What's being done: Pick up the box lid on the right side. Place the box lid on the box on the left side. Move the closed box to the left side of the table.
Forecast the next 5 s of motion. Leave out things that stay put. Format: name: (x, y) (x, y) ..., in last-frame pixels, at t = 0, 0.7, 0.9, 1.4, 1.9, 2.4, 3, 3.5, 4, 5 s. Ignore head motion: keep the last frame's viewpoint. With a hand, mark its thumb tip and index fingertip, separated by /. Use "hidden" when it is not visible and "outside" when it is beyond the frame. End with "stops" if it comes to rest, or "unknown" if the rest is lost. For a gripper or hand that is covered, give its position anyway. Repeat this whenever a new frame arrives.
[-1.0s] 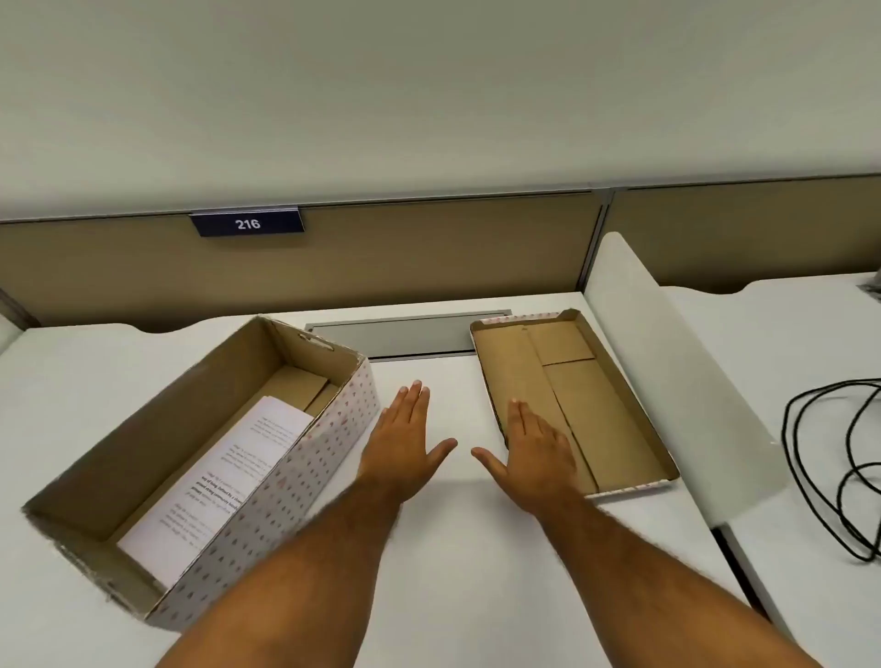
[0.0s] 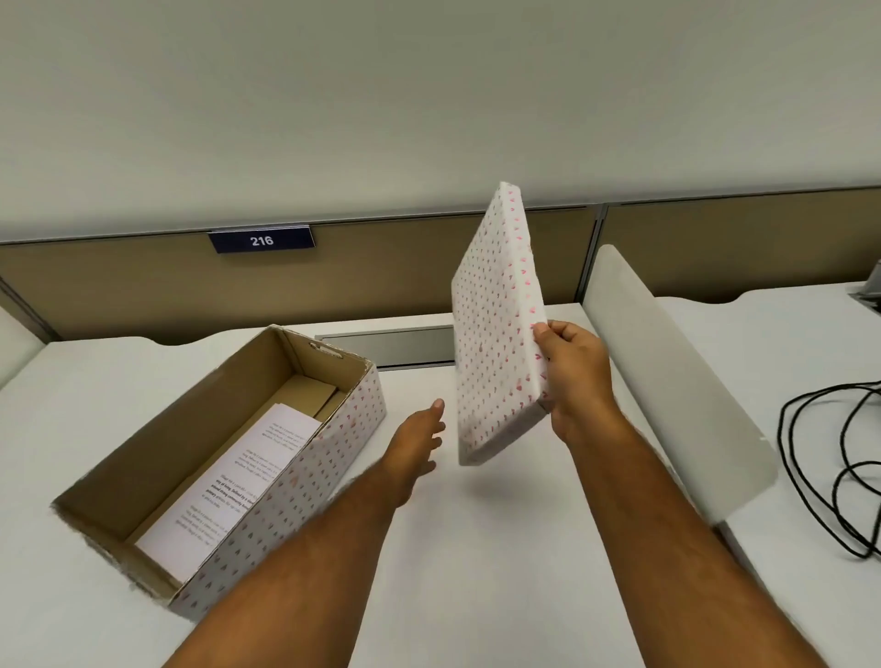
white box lid with pink hearts: (496, 324) (292, 369) (236, 400) (193, 434) (204, 443) (210, 452) (200, 454) (198, 451) (110, 393) outside
white patterned cardboard box: (231, 466) (231, 466) (231, 466) (231, 466) (231, 466) (231, 466) (231, 466) (217, 524) (166, 461) outside
left hand: (441, 402)/(440, 415) (227, 354)/(231, 368) (181, 373)/(179, 381) (156, 405)/(155, 412) (172, 418)/(149, 433) (165, 431)/(166, 430) (119, 466)/(146, 439) (116, 467)/(147, 452) (34, 457)/(63, 421) outside
right hand: (538, 324)/(529, 330) (335, 412)/(341, 428) (262, 462)/(275, 478) (196, 502)/(212, 521) (227, 506)/(250, 525) (226, 520)/(272, 530) (246, 522)/(269, 524) (227, 524)/(260, 522) (164, 464)/(196, 451) outside/(30, 406)

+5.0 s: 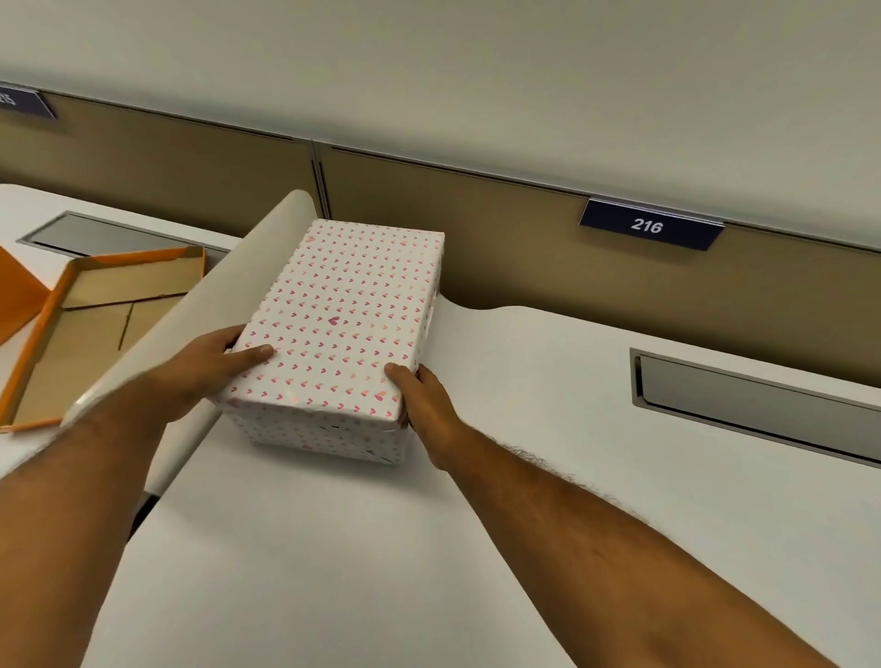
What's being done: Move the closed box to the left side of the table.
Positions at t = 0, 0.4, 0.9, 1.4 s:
white box lid with pink hearts: (350, 311) (355, 310) (326, 291) (331, 290)
white patterned cardboard box: (339, 386) (344, 381) (327, 357) (339, 360)
left hand: (274, 348)/(266, 335) (308, 360)/(303, 320) (317, 338)/(299, 315) (318, 336)/(302, 312)
right hand: (385, 367)/(396, 366) (387, 366)/(412, 355) (356, 357)/(376, 342) (406, 374)/(415, 361)

